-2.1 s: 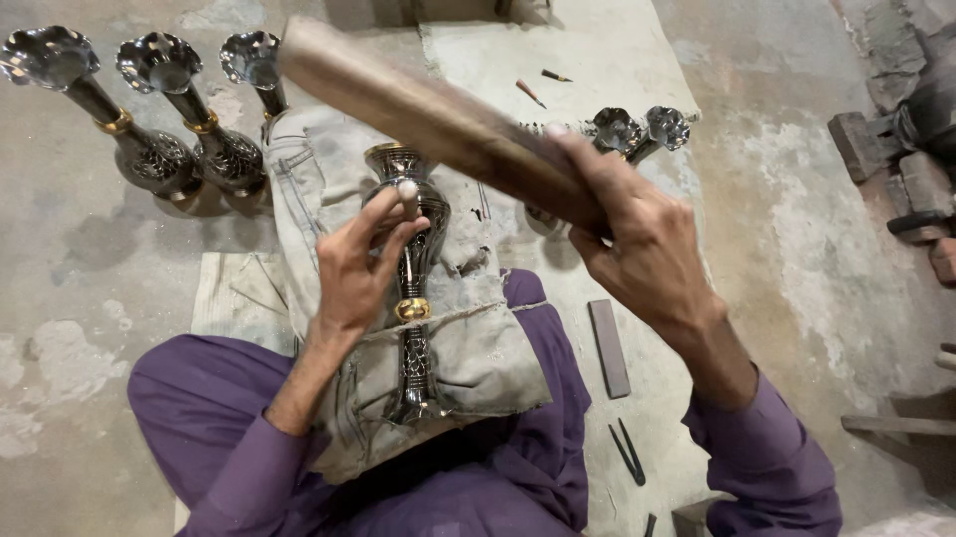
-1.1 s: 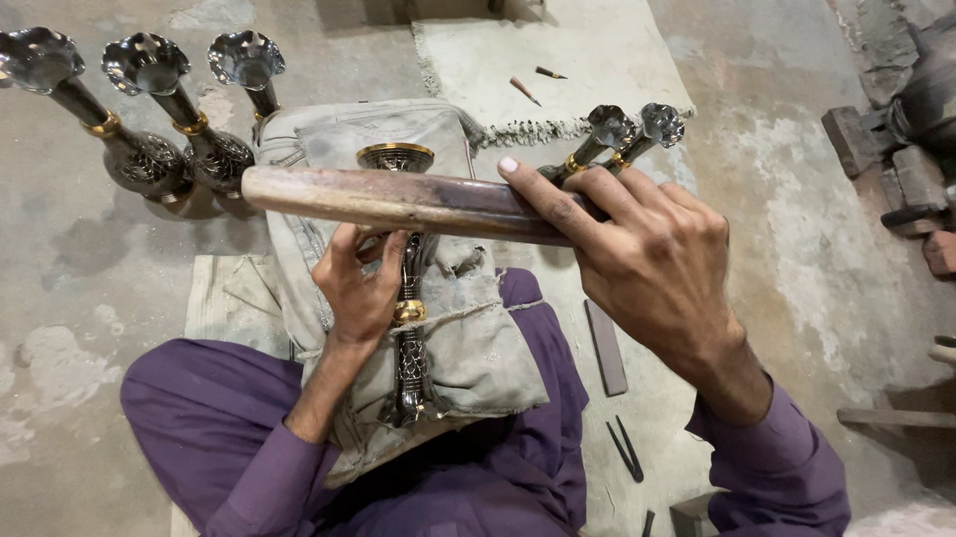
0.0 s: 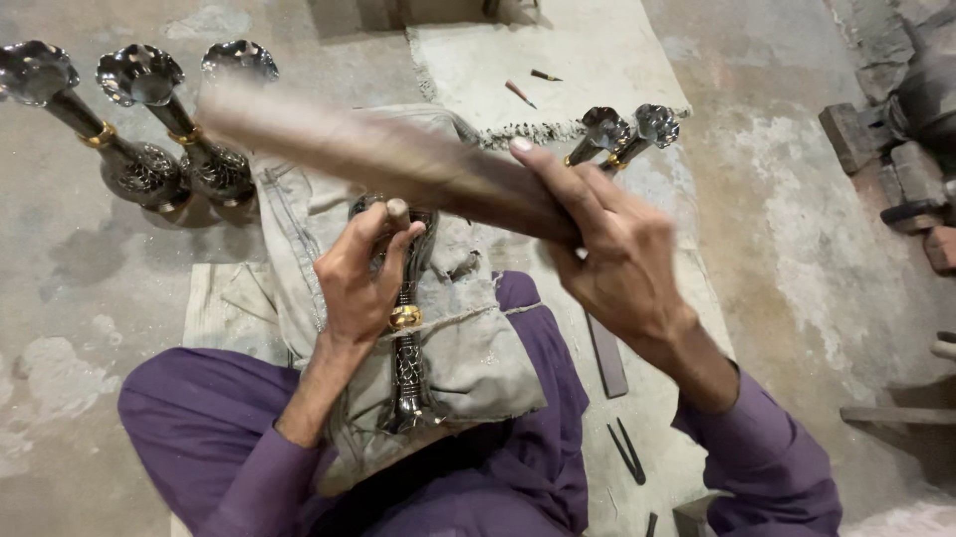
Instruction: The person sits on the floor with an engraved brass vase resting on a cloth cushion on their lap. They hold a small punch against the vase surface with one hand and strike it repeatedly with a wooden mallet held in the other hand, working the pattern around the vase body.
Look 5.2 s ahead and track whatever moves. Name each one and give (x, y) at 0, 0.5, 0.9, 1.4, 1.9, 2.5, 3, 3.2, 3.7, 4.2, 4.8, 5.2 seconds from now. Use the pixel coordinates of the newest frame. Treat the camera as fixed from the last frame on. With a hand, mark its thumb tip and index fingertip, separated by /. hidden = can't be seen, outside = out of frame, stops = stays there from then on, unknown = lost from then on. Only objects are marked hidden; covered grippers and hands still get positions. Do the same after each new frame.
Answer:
long wooden mallet stick: (433, 172) (479, 167) (477, 200) (567, 177) (594, 231) (544, 266) (537, 248) (637, 241) (558, 248) (576, 317) (512, 271) (545, 288)
small punch tool: (399, 218) (419, 212) (415, 199) (409, 181) (467, 224) (472, 236) (463, 226) (460, 222) (468, 231) (474, 254) (478, 250) (477, 261)
left hand: (411, 229)/(391, 199) (422, 232)/(411, 196) (422, 232)/(414, 195) (414, 220)/(407, 165) (446, 240)/(478, 214) (447, 247)/(480, 223) (441, 242)/(466, 214) (440, 241)/(471, 201) (442, 233)/(478, 217) (443, 248)/(480, 241) (449, 253)/(489, 235) (444, 262)/(487, 244)
right hand: (537, 218)/(522, 161) (548, 230)/(556, 164) (545, 240)/(541, 182) (573, 278)/(599, 210) (543, 302)/(567, 276) (542, 303)/(552, 289) (555, 296)/(570, 268) (557, 285)/(577, 273) (551, 289)/(568, 279) (546, 297)/(563, 298) (526, 302)/(539, 280) (539, 297)/(552, 296)

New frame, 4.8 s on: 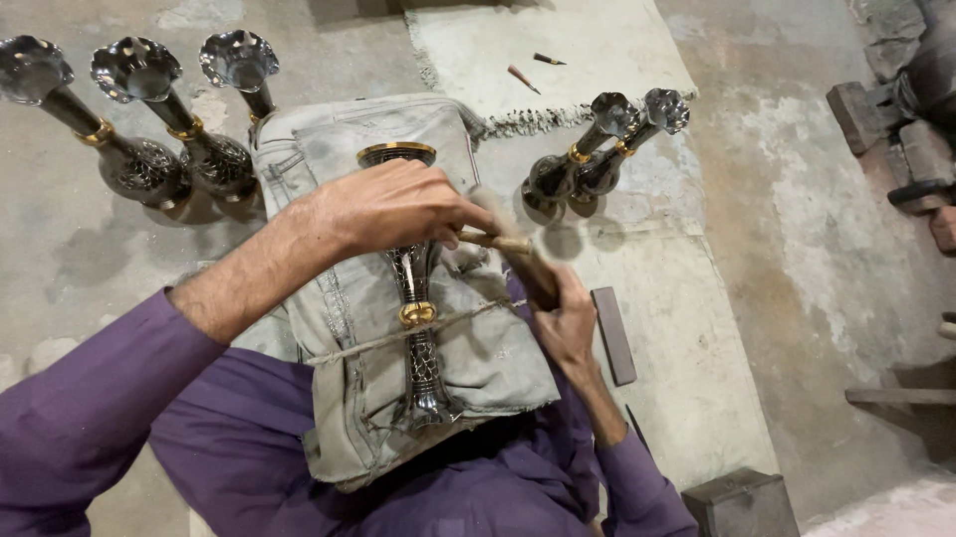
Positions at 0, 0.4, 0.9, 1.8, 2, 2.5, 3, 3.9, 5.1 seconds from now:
long wooden mallet stick: (520, 260) (554, 275) (588, 278) (564, 185) (624, 105) (487, 129) (543, 159) (466, 132) (545, 184)
small punch tool: (488, 240) (488, 250) (481, 233) (452, 183) (426, 177) (376, 198) (375, 202) (397, 204) (417, 207)
left hand: (459, 244)/(500, 224) (454, 252)/(498, 234) (446, 223)/(493, 216) (436, 216)/(441, 168) (422, 207)/(417, 165) (404, 218)/(368, 183) (409, 213)/(366, 184) (414, 218)/(387, 187) (429, 221)/(416, 196)
right hand: (534, 290)/(547, 268) (548, 285)/(560, 284) (557, 285)/(571, 274) (610, 216)/(610, 176) (604, 184)/(600, 127) (600, 169)/(571, 119) (595, 187)/(554, 137) (578, 141)/(562, 74) (586, 184)/(571, 142)

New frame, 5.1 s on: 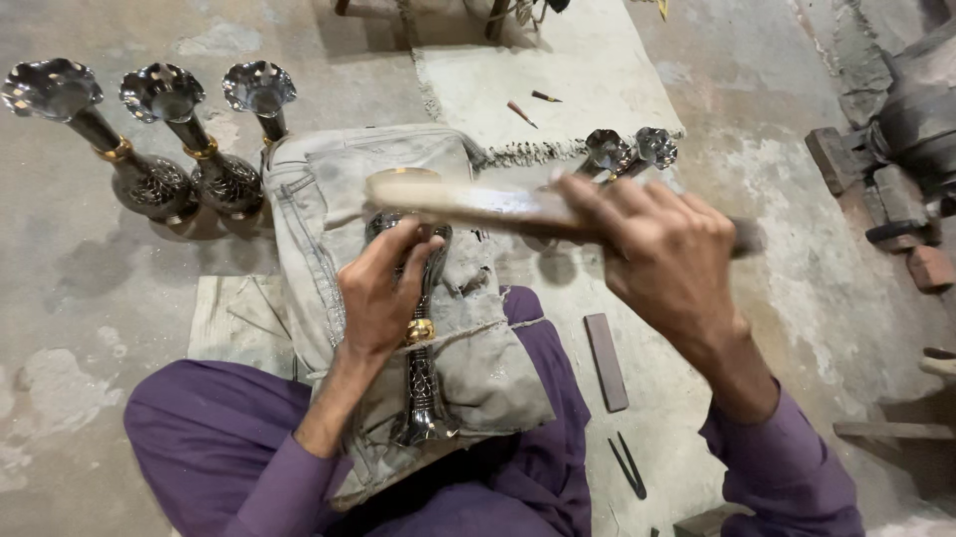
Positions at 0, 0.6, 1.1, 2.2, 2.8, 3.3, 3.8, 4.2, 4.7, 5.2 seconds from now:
long wooden mallet stick: (545, 213) (524, 269) (567, 259) (584, 286) (600, 292) (584, 180) (553, 160) (480, 126) (497, 140) (406, 139)
small punch tool: (423, 231) (453, 214) (466, 237) (477, 245) (467, 233) (433, 201) (418, 193) (382, 202) (362, 211) (359, 225)
left hand: (433, 245)/(423, 220) (432, 243)/(451, 200) (436, 255)/(468, 230) (449, 246)/(489, 227) (438, 253)/(469, 221) (422, 231)/(429, 184) (419, 225)/(414, 181) (405, 230)/(380, 191) (392, 224)/(360, 198) (394, 232)/(350, 207)
right hand: (584, 214)/(571, 176) (559, 310)/(553, 263) (589, 301)/(608, 274) (560, 326)/(595, 288) (573, 315)/(592, 284) (600, 243)/(620, 188) (605, 183)/(579, 124) (571, 170)/(526, 119) (561, 169)/(510, 99) (502, 137)/(436, 91)

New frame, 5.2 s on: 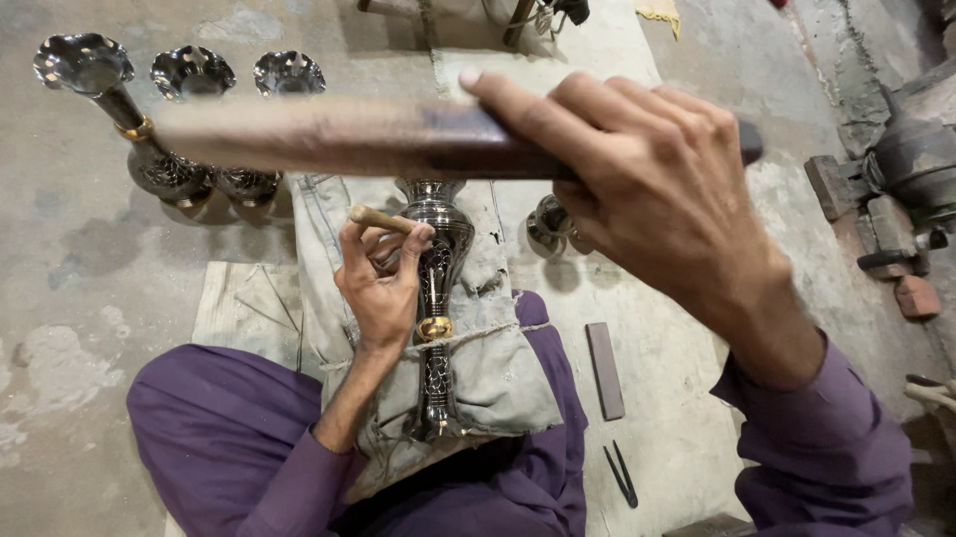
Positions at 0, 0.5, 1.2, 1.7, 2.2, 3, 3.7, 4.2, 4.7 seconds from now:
long wooden mallet stick: (456, 140) (446, 157) (497, 149) (664, 245) (614, 262) (549, 241) (527, 229) (531, 206) (536, 224)
small punch tool: (385, 221) (393, 216) (408, 207) (355, 178) (470, 219) (474, 225) (437, 225) (463, 223) (479, 233)
left hand: (419, 230)/(378, 203) (426, 228)/(398, 213) (430, 226)/(402, 191) (384, 207)/(342, 154) (450, 244)/(475, 201) (454, 251)/(469, 214) (442, 242)/(439, 197) (451, 247)/(455, 209) (459, 257)/(482, 222)
right hand: (547, 145)/(492, 97) (527, 164)/(475, 111) (574, 169)/(536, 103) (570, 298)/(586, 278) (569, 319)/(582, 296) (588, 308)/(604, 264) (586, 277)/(579, 223) (583, 286)/(596, 223) (565, 295)/(584, 245)

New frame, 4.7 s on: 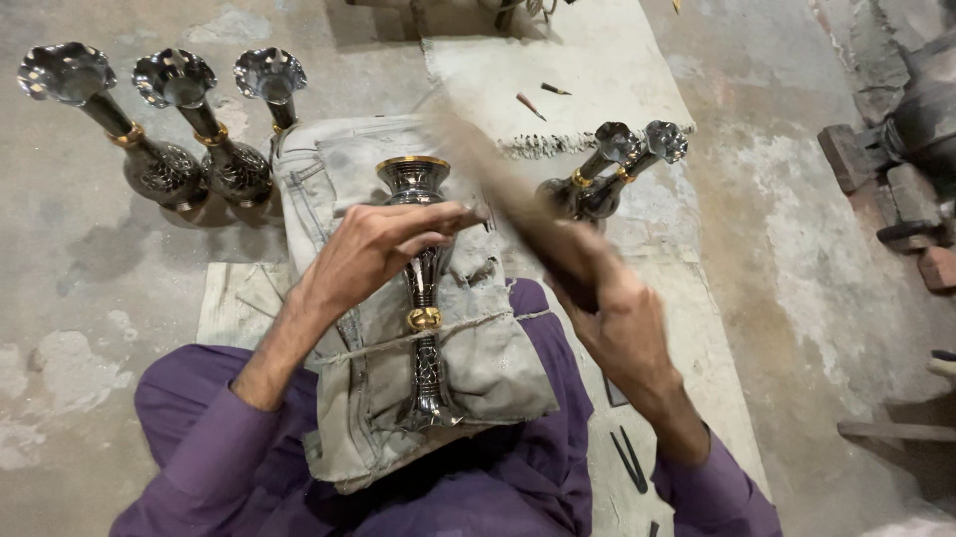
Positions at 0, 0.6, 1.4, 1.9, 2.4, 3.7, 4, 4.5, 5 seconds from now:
long wooden mallet stick: (523, 209) (575, 205) (550, 214) (531, 212) (514, 215) (506, 203) (519, 204) (533, 207) (532, 197)
small punch tool: (465, 221) (469, 224) (444, 205) (404, 229) (395, 237) (411, 232) (430, 225) (464, 220) (412, 224)
left hand: (446, 246)/(466, 209) (442, 246)/(468, 213) (435, 235)/(444, 194) (418, 248)/(397, 210) (417, 251)/(393, 226) (422, 244)/(400, 216) (428, 245)/(419, 208) (446, 250)/(463, 215) (418, 245)/(405, 207)
right hand: (556, 279)/(572, 228) (574, 284)/(618, 235) (580, 283)/(599, 227) (586, 253)/(564, 202) (550, 219)/(500, 172) (533, 211)/(489, 166) (548, 217)/(528, 169) (591, 266)/(581, 205) (573, 226)/(554, 174)

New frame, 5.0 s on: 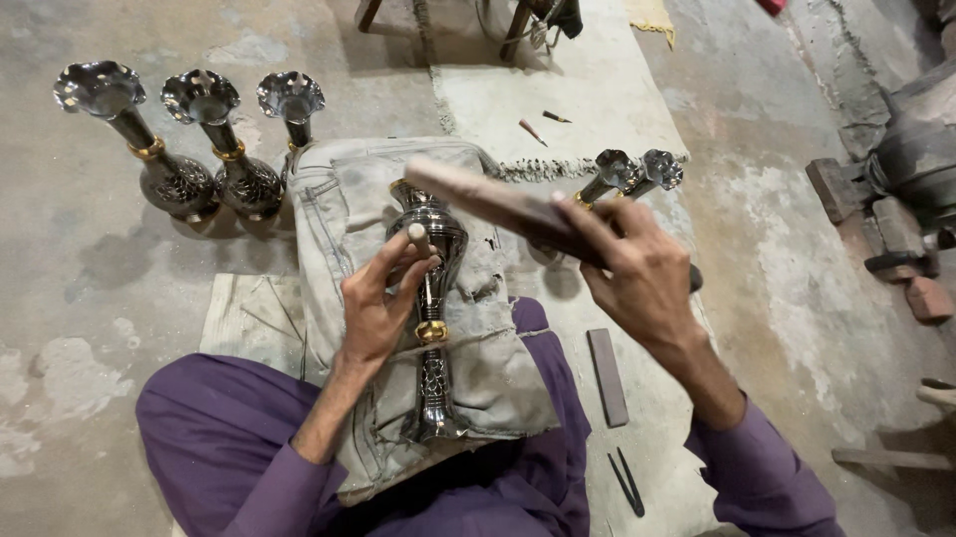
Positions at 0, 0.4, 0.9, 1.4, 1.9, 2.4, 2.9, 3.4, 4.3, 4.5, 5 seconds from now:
long wooden mallet stick: (538, 219) (520, 234) (517, 194) (527, 192) (610, 269) (544, 219) (534, 233) (556, 231) (554, 250) (563, 257) (560, 230)
small punch tool: (421, 242) (413, 254) (419, 242) (421, 236) (397, 233) (422, 248) (422, 246) (414, 243) (449, 254) (440, 250) (436, 248)
left hand: (426, 262)/(415, 225) (423, 262)/(411, 235) (430, 262)/(414, 224) (429, 261)/(414, 227) (406, 263)/(393, 219) (415, 268)/(422, 228) (417, 270)/(418, 235) (419, 267)/(414, 227) (434, 278)/(447, 243) (431, 274)/(438, 238) (425, 270)/(429, 230)
right hand: (576, 248)/(559, 198) (557, 231)/(531, 192) (579, 216)/(579, 157) (594, 219)/(583, 161) (530, 323)/(546, 303) (564, 285)/(583, 231) (575, 252)/(541, 212) (588, 239)/(538, 201) (595, 259)/(572, 227) (596, 270)/(583, 230) (598, 259)/(583, 208)

